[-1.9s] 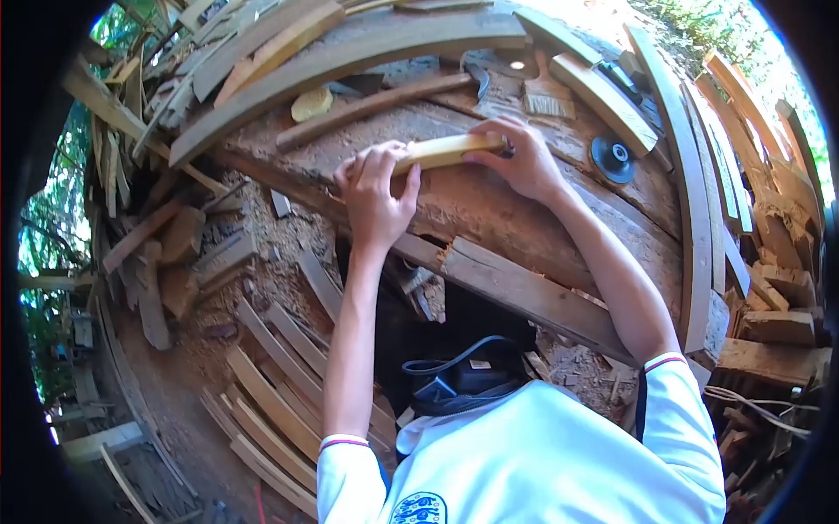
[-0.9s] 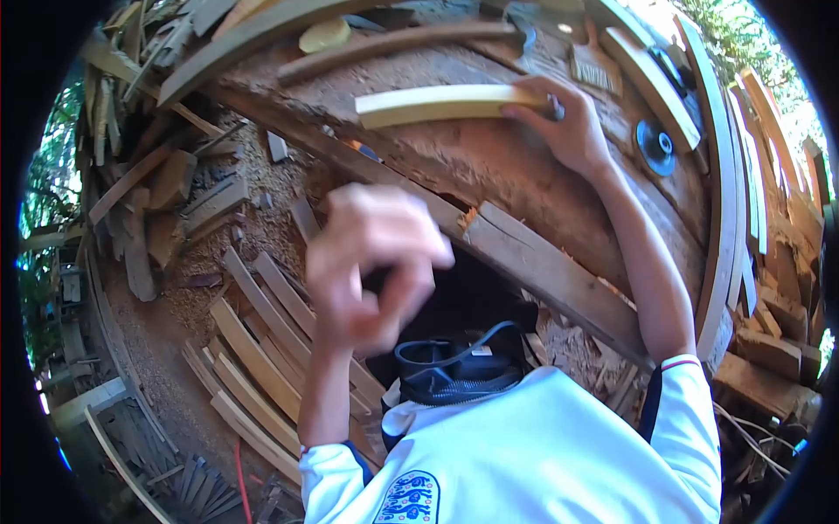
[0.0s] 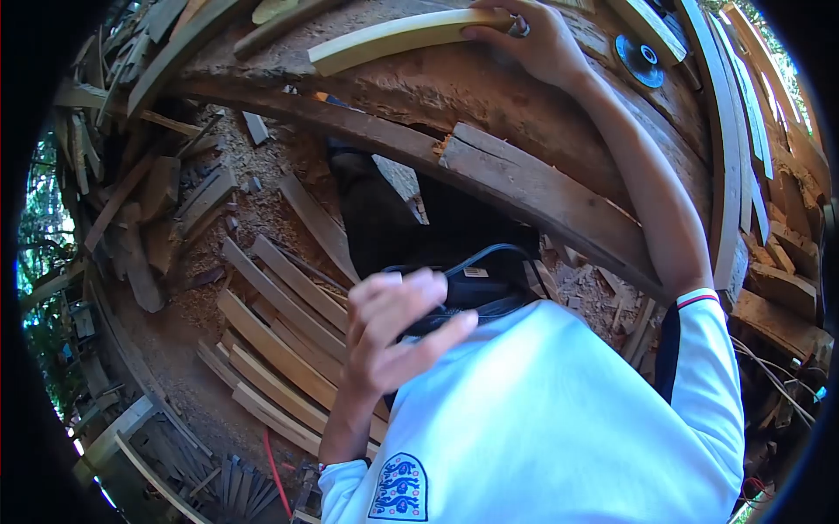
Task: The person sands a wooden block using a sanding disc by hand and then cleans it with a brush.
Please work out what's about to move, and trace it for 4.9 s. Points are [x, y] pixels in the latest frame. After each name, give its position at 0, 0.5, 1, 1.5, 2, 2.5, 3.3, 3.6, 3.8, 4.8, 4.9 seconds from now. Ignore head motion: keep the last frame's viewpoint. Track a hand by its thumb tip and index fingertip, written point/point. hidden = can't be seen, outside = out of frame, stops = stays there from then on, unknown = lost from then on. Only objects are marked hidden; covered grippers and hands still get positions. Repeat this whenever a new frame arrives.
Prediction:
pale wooden block: [409, 31] [410, 30] [409, 31] [398, 37] [407, 32] [406, 33] [401, 35] [373, 47] [332, 64] hidden hidden
left hand: [460, 329]/[474, 320] [508, 308]/[503, 271] [497, 307]/[499, 266] [482, 311]/[501, 267] [485, 309]/[501, 267] [486, 304]/[498, 263] [506, 308]/[500, 261] [505, 306]/[499, 262] [483, 318]/[486, 261] [466, 358]/[460, 318] [465, 357]/[459, 318]
right hand: [478, 32]/[478, 10] [476, 28]/[477, 5] [474, 30]/[478, 8] [470, 31]/[473, 7] [473, 32]/[476, 9] [474, 30]/[475, 9] [472, 31]/[476, 8] [472, 30]/[477, 6] [477, 29]/[482, 6] [489, 20]/[495, 0] [489, 20]/[497, 1]

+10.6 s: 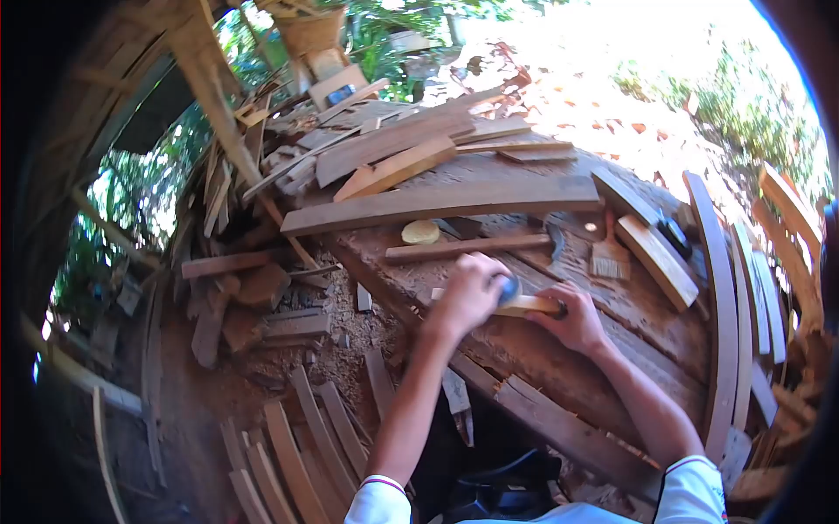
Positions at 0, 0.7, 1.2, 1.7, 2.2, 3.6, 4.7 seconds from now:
round black sanding disc: [498, 287] [510, 294] [537, 297] [532, 305] [503, 293] [530, 312] [467, 295]
left hand: [500, 276]/[504, 271] [533, 289]/[524, 275] [559, 296]/[550, 284] [552, 309]/[542, 300] [530, 292]/[522, 286] [548, 311]/[539, 299] [495, 283]/[486, 282]
right hand: [528, 321]/[535, 301] [536, 324]/[542, 302] [553, 328]/[555, 312] [545, 332]/[556, 318] [547, 334]/[559, 319] [542, 329]/[548, 316] [537, 332]/[544, 318]

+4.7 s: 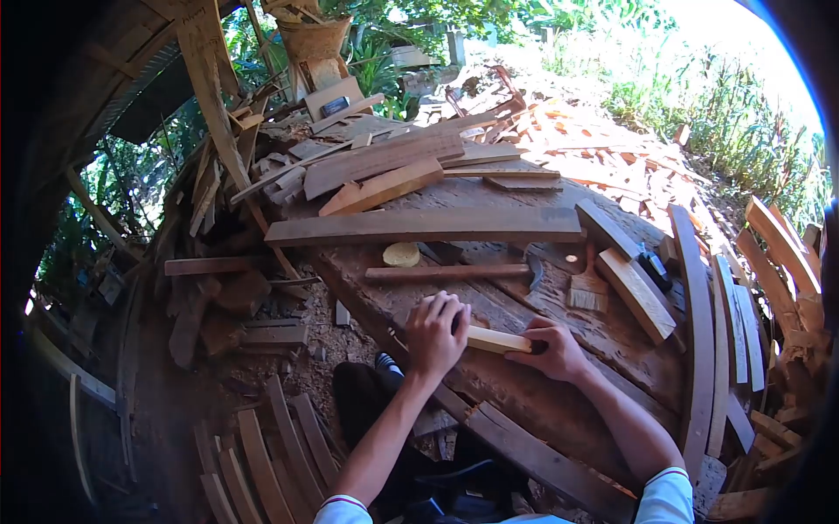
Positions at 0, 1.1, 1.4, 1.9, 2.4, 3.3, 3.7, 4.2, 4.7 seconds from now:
round black sanding disc: [443, 321] [432, 320] [503, 335] [502, 336] [496, 336] [498, 335] [413, 303] [496, 329] [485, 322]
left hand: [471, 310]/[463, 309] [462, 319]/[455, 315] [520, 348]/[516, 334] [521, 350]/[515, 336] [517, 354]/[514, 336] [516, 351]/[516, 337] [428, 298]/[424, 295] [515, 346]/[509, 335] [505, 334]/[494, 329]

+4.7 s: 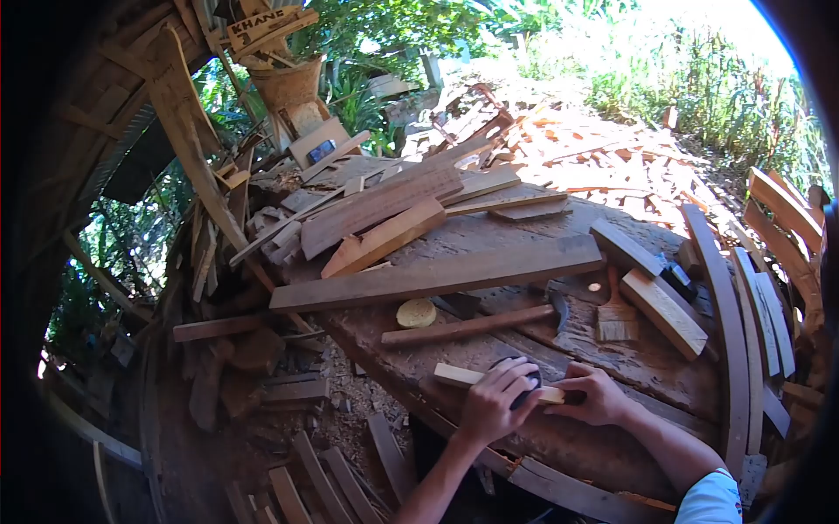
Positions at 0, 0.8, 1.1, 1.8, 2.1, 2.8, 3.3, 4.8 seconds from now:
round black sanding disc: [516, 379] [458, 360] [533, 385] [472, 370] [534, 386] [455, 371] [463, 370] [448, 366]
left hand: [539, 388]/[526, 384] [482, 361]/[474, 362] [548, 392]/[542, 390] [494, 374]/[487, 376] [562, 402]/[549, 393] [496, 383]/[485, 377] [497, 376]/[488, 373] [483, 358]/[472, 367]

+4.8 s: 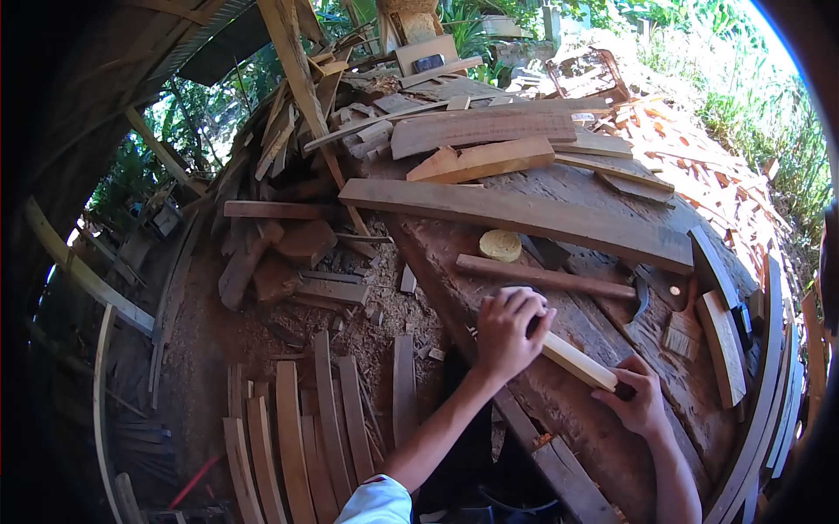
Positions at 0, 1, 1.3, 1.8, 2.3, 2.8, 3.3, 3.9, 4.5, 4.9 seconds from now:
round black sanding disc: [522, 312] [523, 308] [590, 353] [558, 336] [591, 357] [598, 360] [596, 361] [596, 360] [585, 352] [576, 352]
left hand: [559, 317]/[545, 323] [558, 307]/[540, 323] [615, 365]/[595, 371] [585, 346]/[567, 355] [611, 369]/[594, 376] [616, 374]/[598, 382] [615, 370]/[595, 380] [614, 375]/[600, 380] [604, 368]/[586, 372] [596, 367]/[584, 364]

